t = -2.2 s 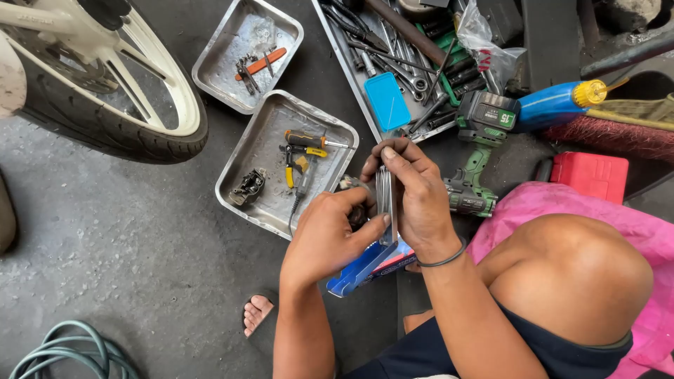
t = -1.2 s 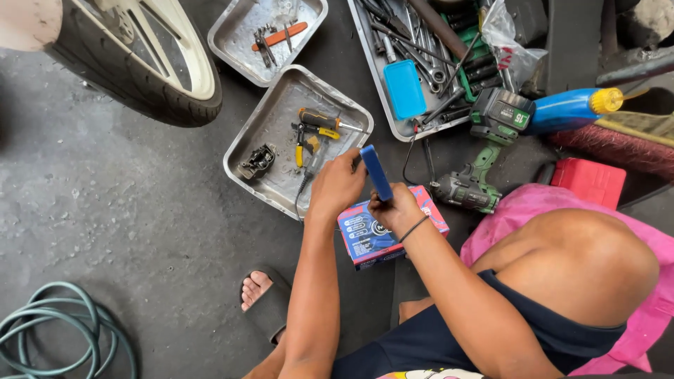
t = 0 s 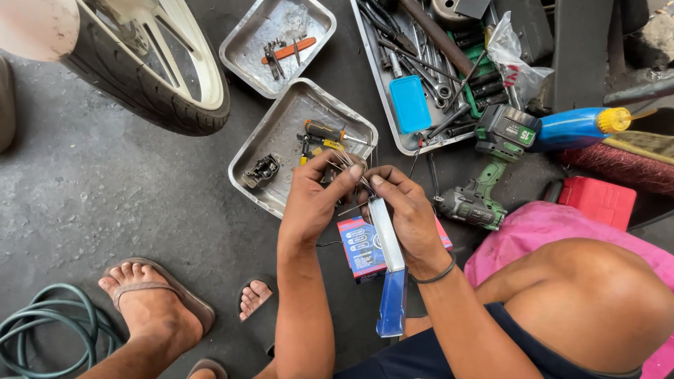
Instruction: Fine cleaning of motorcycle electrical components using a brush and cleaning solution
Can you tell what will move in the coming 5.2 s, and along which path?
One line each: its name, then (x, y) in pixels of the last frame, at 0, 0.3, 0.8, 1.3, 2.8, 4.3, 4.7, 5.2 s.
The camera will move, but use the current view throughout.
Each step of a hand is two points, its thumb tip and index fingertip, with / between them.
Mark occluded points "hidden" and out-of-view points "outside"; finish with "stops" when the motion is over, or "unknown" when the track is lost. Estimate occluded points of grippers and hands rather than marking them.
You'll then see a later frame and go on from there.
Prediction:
cleaning wire set with blue folding case: (390, 247) (392, 249) (405, 258) (405, 276) (388, 276) (375, 267) (373, 266) (366, 261)
black electrical switch with cable: hidden hidden (309, 183) (300, 171) (307, 177) (304, 180) (314, 187) (314, 181)
left hand: (360, 169)/(359, 168) (361, 169)/(355, 176) (300, 152)/(312, 143) (288, 160)/(285, 136) (293, 160)/(285, 141) (326, 175)/(331, 170) (340, 182)/(351, 176) (334, 175)/(347, 170)
right hand: (377, 178)/(367, 177) (381, 176)/(367, 179) (384, 181)/(379, 179) (366, 201)/(365, 201) (362, 202)/(360, 198) (374, 194)/(365, 188) (369, 197)/(353, 187) (365, 208)/(353, 184)

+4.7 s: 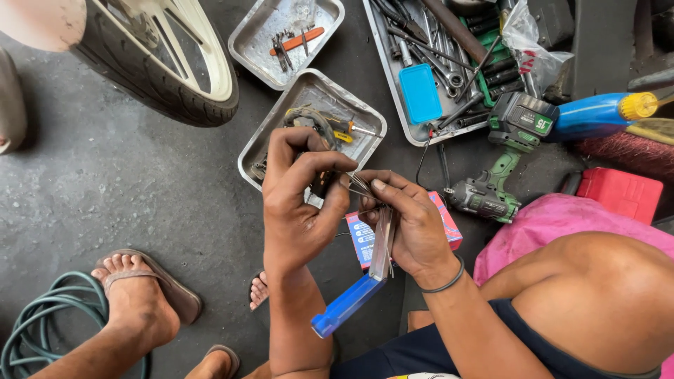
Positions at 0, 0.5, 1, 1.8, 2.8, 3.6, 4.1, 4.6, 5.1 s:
cleaning wire set with blue folding case: (380, 258) (374, 253) (375, 253) (374, 257) (398, 269) (555, 314) (537, 305) (491, 274) (470, 257)
black electrical switch with cable: (318, 177) (318, 171) (317, 172) (312, 168) (331, 191) (484, 322) (495, 331) (462, 308) (435, 281)
left hand: (345, 171)/(356, 165) (339, 164)/(352, 159) (337, 165)/(351, 162) (329, 156)/(336, 142) (377, 218)/(379, 201) (574, 336)/(596, 337) (533, 348)/(584, 326) (505, 342)/(538, 322) (488, 291)/(512, 274)
right hand: (378, 187)/(362, 177) (374, 199)/(363, 174) (375, 187)/(370, 172) (367, 189)/(362, 190) (408, 184)/(387, 206) (486, 253)/(444, 205) (476, 214)/(488, 197) (497, 253)/(450, 171) (476, 187)/(437, 152)

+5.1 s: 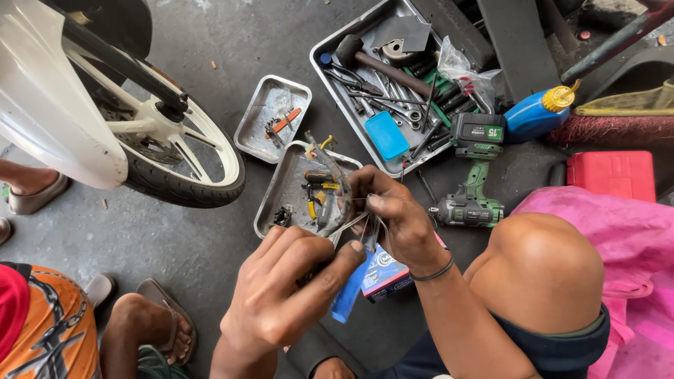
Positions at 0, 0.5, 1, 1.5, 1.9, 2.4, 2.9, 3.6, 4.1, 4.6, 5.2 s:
cleaning wire set with blue folding case: (365, 249) (365, 249) (377, 259) (379, 269) (380, 267) (372, 260) (369, 247) (372, 242) (369, 239) (354, 235) (357, 241)
black electrical switch with cable: (314, 263) (315, 259) (329, 257) (330, 252) (331, 250) (331, 246) (328, 225) (327, 221) (329, 222) (318, 221) (314, 223)
left hand: (355, 264)/(357, 250) (348, 268)/(354, 260) (364, 283)/(366, 269) (358, 259)/(355, 267) (357, 259)/(357, 260) (354, 248)/(353, 248) (343, 229)/(350, 231) (346, 224)/(355, 220) (348, 235)/(354, 222) (334, 230)/(337, 224) (330, 237)/(331, 234)
right hand: (377, 203)/(348, 187) (409, 217)/(366, 191) (405, 218)/(386, 192) (413, 214)/(387, 191) (406, 206)/(393, 205) (389, 206)/(388, 175) (381, 199)/(384, 176) (388, 190)/(397, 175) (391, 186)/(384, 163) (367, 217)/(364, 149) (374, 202)/(354, 156)

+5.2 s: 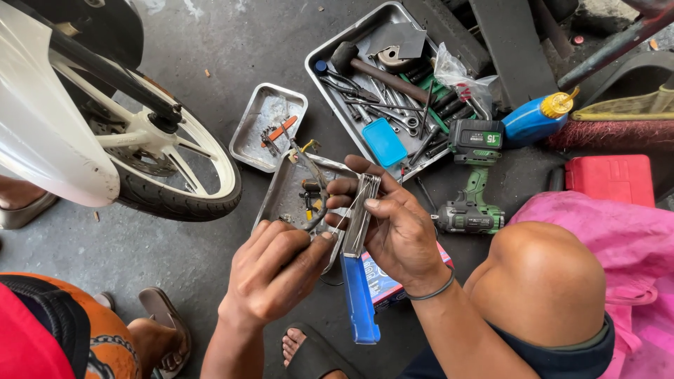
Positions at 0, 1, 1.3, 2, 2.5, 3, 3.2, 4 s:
right hand: (371, 206)/(350, 159) (365, 221)/(345, 166) (371, 216)/(343, 176) (372, 206)/(344, 159) (376, 205)/(348, 160) (362, 224)/(345, 161) (361, 209)/(346, 160) (360, 230)/(341, 161)

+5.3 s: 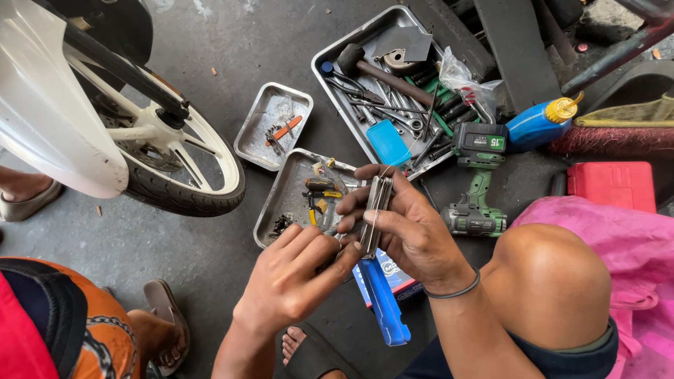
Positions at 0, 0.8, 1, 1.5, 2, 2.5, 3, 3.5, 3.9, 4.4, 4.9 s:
cleaning wire set with blue folding case: (369, 247) (366, 249) (365, 246) (367, 241) (365, 243) (368, 246) (381, 252) (392, 264) (384, 275) (372, 267) (372, 264)
black electrical switch with cable: (326, 242) (329, 237) (330, 236) (332, 255) (318, 248) (326, 243) (312, 243) (290, 223) (299, 211) (296, 206) (291, 209)
left hand: (351, 257)/(359, 247) (347, 250)/(348, 250) (359, 247)/(351, 246) (354, 248)/(355, 243) (342, 247)/(342, 225) (355, 250)/(370, 238) (347, 254)/(357, 233) (322, 215)/(323, 200) (327, 207)/(334, 196) (324, 201)/(323, 206) (326, 206)/(324, 202)
right hand: (373, 216)/(360, 171) (365, 231)/(352, 169) (361, 226)/(353, 170) (359, 219)/(355, 167) (360, 220)/(352, 168) (358, 220)/(349, 172) (362, 229)/(337, 188) (353, 223)/(338, 220) (340, 233)/(335, 257) (341, 220)/(334, 243) (344, 214)/(331, 233)

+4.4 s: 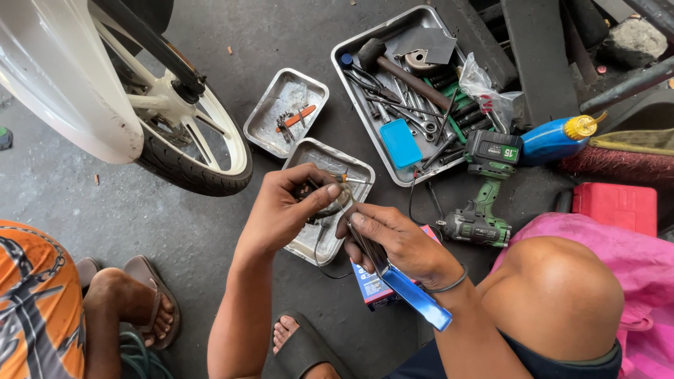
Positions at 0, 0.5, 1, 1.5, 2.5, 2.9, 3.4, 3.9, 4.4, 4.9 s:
cleaning wire set with blue folding case: (381, 265) (381, 263) (382, 267) (379, 266) (379, 233) (372, 218) (384, 245) (355, 245) hidden hidden
black electrical switch with cable: (311, 197) (306, 199) (303, 198) (302, 196) (328, 239) (327, 222) (289, 200) (298, 192) stops
left hand: (340, 194)/(337, 199) (342, 199)/(340, 195) (330, 192)/(328, 197) (329, 192)/(327, 196) (362, 281)/(352, 240) (372, 231)/(346, 223) (276, 160)/(292, 181) (261, 159)/(283, 169) (265, 162)/(282, 174) (264, 165)/(282, 176)
right hand: (355, 215)/(344, 237) (358, 210)/(342, 227) (353, 218)/(345, 240) (359, 209)/(343, 229) (391, 176)/(375, 169) (382, 186)/(355, 175) (371, 207)/(356, 231) (338, 240)/(328, 246) (341, 236)/(327, 237) (339, 237)/(328, 240)

